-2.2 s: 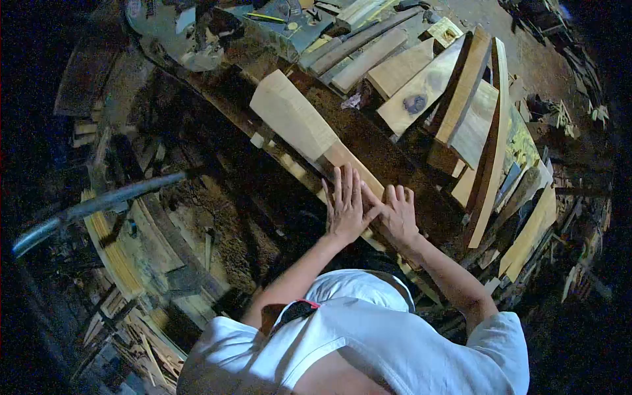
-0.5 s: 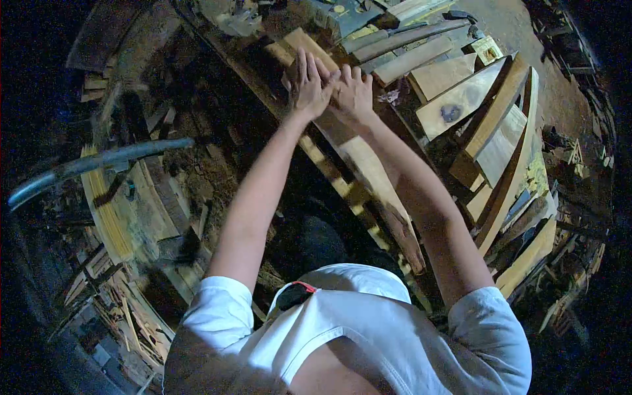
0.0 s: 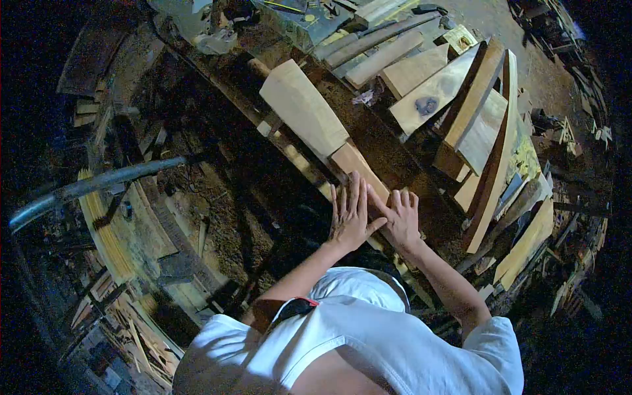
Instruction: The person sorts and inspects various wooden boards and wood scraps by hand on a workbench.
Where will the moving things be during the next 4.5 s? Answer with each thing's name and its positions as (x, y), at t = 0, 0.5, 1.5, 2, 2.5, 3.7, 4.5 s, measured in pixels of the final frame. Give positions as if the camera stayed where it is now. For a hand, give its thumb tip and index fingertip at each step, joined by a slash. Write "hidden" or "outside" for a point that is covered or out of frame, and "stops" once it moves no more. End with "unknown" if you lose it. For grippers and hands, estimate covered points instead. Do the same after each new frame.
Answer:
short reddish-brown wooden block: (369, 188) (305, 75) (293, 82) (348, 154) (319, 119) (285, 94) (356, 165)
left hand: (385, 219)/(358, 178) (316, 81)/(286, 57) (309, 98)/(278, 71) (365, 182)/(336, 142) (337, 137)/(306, 103) (304, 108)/(272, 85) (372, 192)/(342, 150)
right hand: (383, 209)/(368, 184) (312, 90)/(313, 82) (308, 105)/(300, 88) (358, 182)/(351, 156) (331, 142)/(316, 107) (298, 115)/(283, 89) (364, 188)/(353, 156)

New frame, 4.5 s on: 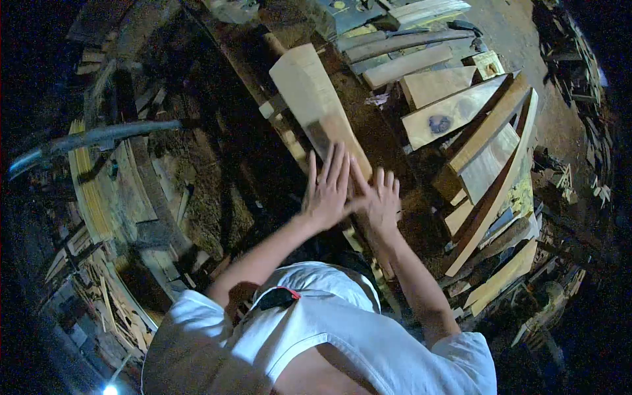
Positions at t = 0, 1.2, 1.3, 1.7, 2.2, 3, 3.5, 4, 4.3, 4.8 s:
short reddish-brown wooden block: (355, 168) (338, 114) (321, 77) (338, 136) (336, 121) (353, 198) (283, 64) (359, 197) (337, 119) (343, 112)
left hand: (366, 199)/(345, 151) (348, 141)/(324, 98) (336, 101)/(308, 64) (350, 162)/(325, 118) (348, 152)/(324, 107) (360, 233)/(342, 185) (299, 87)/(271, 53) (365, 235)/(351, 187) (348, 150)/(326, 105) (351, 142)/(331, 99)
right hand: (358, 192)/(355, 158) (342, 141)/(338, 109) (330, 103)/(332, 86) (346, 157)/(340, 129) (345, 149)/(337, 114) (365, 212)/(351, 186) (301, 95)/(282, 62) (375, 214)/(359, 190) (345, 146)/(337, 112) (343, 138)/(340, 106)

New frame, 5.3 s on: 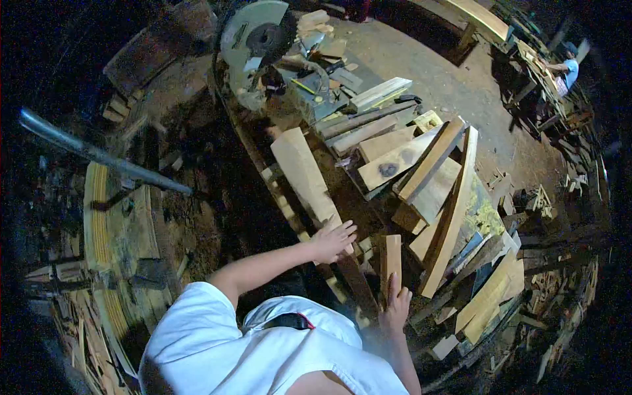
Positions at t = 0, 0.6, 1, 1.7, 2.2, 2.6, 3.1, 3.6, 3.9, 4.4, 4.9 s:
short reddish-brown wooden block: (391, 278) (407, 263) (408, 253) (382, 256) (340, 243) (304, 164) (318, 195) (329, 205) (288, 146) (330, 226) (318, 181)
left hand: (341, 253)/(356, 231) (334, 238)/(336, 236) (347, 232)/(364, 233) (340, 242)/(354, 241) (340, 260)/(341, 238) (310, 170)/(296, 152) (326, 201)/(304, 184) (337, 214)/(316, 195) (295, 152)/(277, 139) (338, 234)/(314, 215) (324, 183)/(302, 167)
right hand: (384, 301)/(395, 274) (392, 292)/(417, 265) (397, 285)/(418, 256) (376, 284)/(391, 257) (347, 268)/(345, 243) (314, 184)/(316, 173) (325, 220)/(327, 201) (336, 228)/(339, 219) (296, 168)/(297, 158) (336, 249)/(337, 235) (325, 202)/(326, 187)

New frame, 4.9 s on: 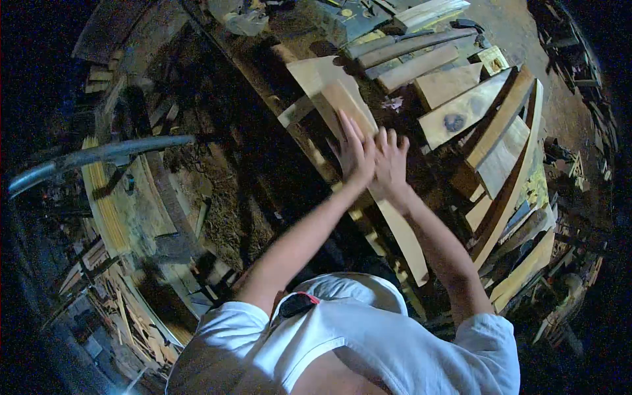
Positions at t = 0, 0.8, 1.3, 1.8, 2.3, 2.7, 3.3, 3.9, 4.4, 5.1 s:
short reddish-brown wooden block: (359, 128) (403, 234) (377, 174) (330, 97) (401, 203) (376, 176) (379, 201) (329, 110) (337, 112) (343, 112)
long tapered pale wooden board: (370, 160) (370, 160) (370, 160) (370, 160) (370, 166) (349, 135) (354, 138) stops
left hand: (369, 134)/(337, 111) (405, 260)/(397, 221) (386, 210)/(368, 165) (323, 115)/(302, 100) (368, 164)/(361, 163) (337, 137)/(337, 141) (352, 169)/(325, 156) (336, 115)/(307, 96) (346, 116)/(315, 96) (355, 126)/(320, 100)
right hand: (369, 156)/(370, 136) (407, 251)/(403, 231) (390, 197)/(382, 170) (349, 126)/(331, 100) (407, 224)/(405, 199) (389, 204)/(385, 174) (392, 222)/(380, 199) (345, 134)/(342, 116) (349, 137)/(348, 118) (357, 145)/(355, 123)

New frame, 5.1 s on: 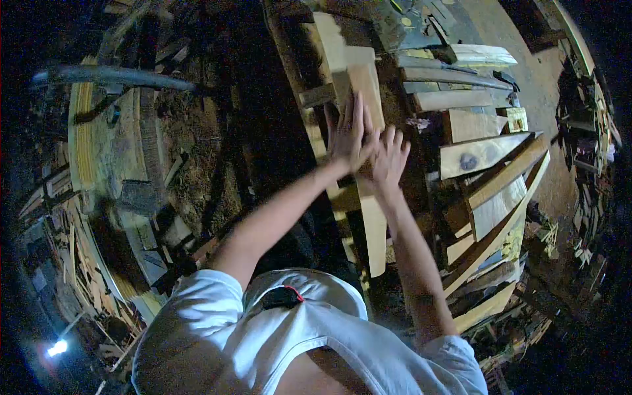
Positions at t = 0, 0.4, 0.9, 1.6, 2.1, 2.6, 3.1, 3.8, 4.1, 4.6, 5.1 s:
short reddish-brown wooden block: (371, 114) (368, 61) (381, 229) (364, 73) (375, 211) (345, 32) (374, 200) (368, 60) (369, 70) (379, 221) (367, 94)
left hand: (380, 132)/(355, 94) (377, 75)/(355, 39) (379, 259)/(374, 214) (369, 94)/(352, 52) (370, 251)/(364, 201) (356, 41)/(330, 12) (371, 231)/(366, 184) (374, 84)/(356, 43) (371, 91)/(359, 52) (373, 259)/(371, 213) (369, 122)/(355, 77)
right hand: (370, 150)/(376, 128) (366, 97)/(376, 75) (379, 251)/(377, 226) (366, 105)/(366, 89) (371, 241)/(368, 212) (348, 56)/(347, 43) (370, 225)/(369, 197) (368, 89)/(365, 70) (365, 99)/(371, 84) (370, 251)/(375, 223) (367, 127)/(360, 91)

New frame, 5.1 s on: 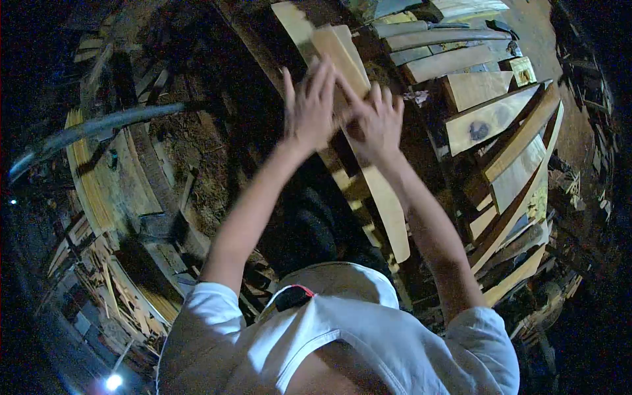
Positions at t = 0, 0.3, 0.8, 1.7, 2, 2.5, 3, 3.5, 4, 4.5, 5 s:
short reddish-brown wooden block: (350, 79) (331, 21) (392, 220) (349, 57) (388, 198) (330, 55) (357, 99) (423, 254) (446, 257) (452, 253) (453, 250)
long tapered pale wooden board: (359, 128) (359, 128) (359, 128) (359, 128) (359, 128) (359, 128) (359, 128) (359, 142) (362, 159) (376, 141) (373, 127)
left hand: (359, 110)/(331, 64) (339, 37)/(313, 8) (387, 252)/(381, 210) (359, 84)/(330, 48) (387, 235)/(373, 190) (332, 82)/(311, 51) (359, 121)/(340, 89) (370, 161)/(359, 151) (379, 181)/(364, 175) (398, 178)/(373, 159) (399, 151)/(373, 144)
right hand: (360, 114)/(341, 78) (340, 50)/(335, 40) (387, 240)/(386, 219) (356, 91)/(355, 77) (388, 220)/(383, 195) (342, 82)/(319, 55) (352, 133)/(348, 97) (413, 275)/(422, 258) (424, 280)/(452, 267) (429, 279)/(458, 262) (432, 275)/(460, 259)

